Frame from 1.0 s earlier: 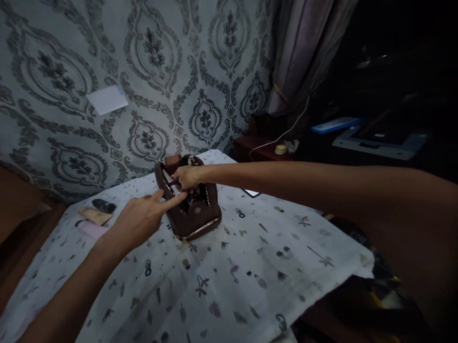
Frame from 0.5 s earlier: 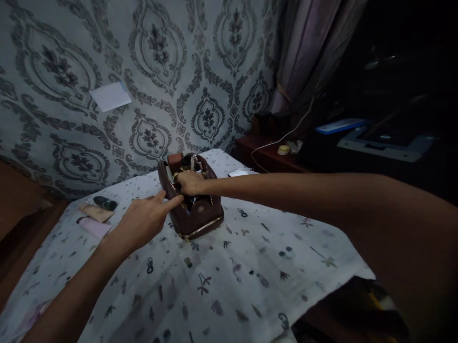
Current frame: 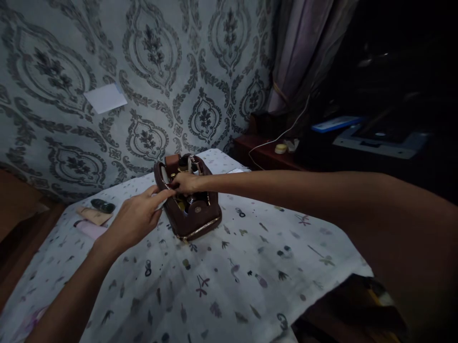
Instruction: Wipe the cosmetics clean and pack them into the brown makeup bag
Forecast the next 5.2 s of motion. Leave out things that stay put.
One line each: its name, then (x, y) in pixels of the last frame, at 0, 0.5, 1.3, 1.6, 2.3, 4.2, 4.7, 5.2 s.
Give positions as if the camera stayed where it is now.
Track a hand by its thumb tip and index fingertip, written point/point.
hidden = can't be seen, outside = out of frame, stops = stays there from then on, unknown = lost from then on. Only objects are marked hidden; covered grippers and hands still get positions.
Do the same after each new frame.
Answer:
dark green bottle: (102, 206) (102, 206) (102, 206) (102, 206) (102, 206) (92, 209) (118, 236) (114, 247)
small white wipe: (162, 203) (170, 193) (154, 178) (144, 193) (154, 209) (94, 236) (117, 250) hidden
left hand: (155, 206)/(174, 192) (169, 192)/(175, 194) (156, 180)/(166, 180) (150, 195)/(156, 192) (162, 208)/(165, 199) (94, 233)/(93, 231) (116, 231)/(117, 229) (92, 232)/(102, 229)
right hand: (174, 193)/(173, 194) (175, 195)/(174, 189) (179, 196)/(175, 191) (182, 193)/(178, 189) (181, 192)/(178, 188) (94, 207)/(103, 212) (124, 251)/(126, 233) (122, 257)/(121, 246)

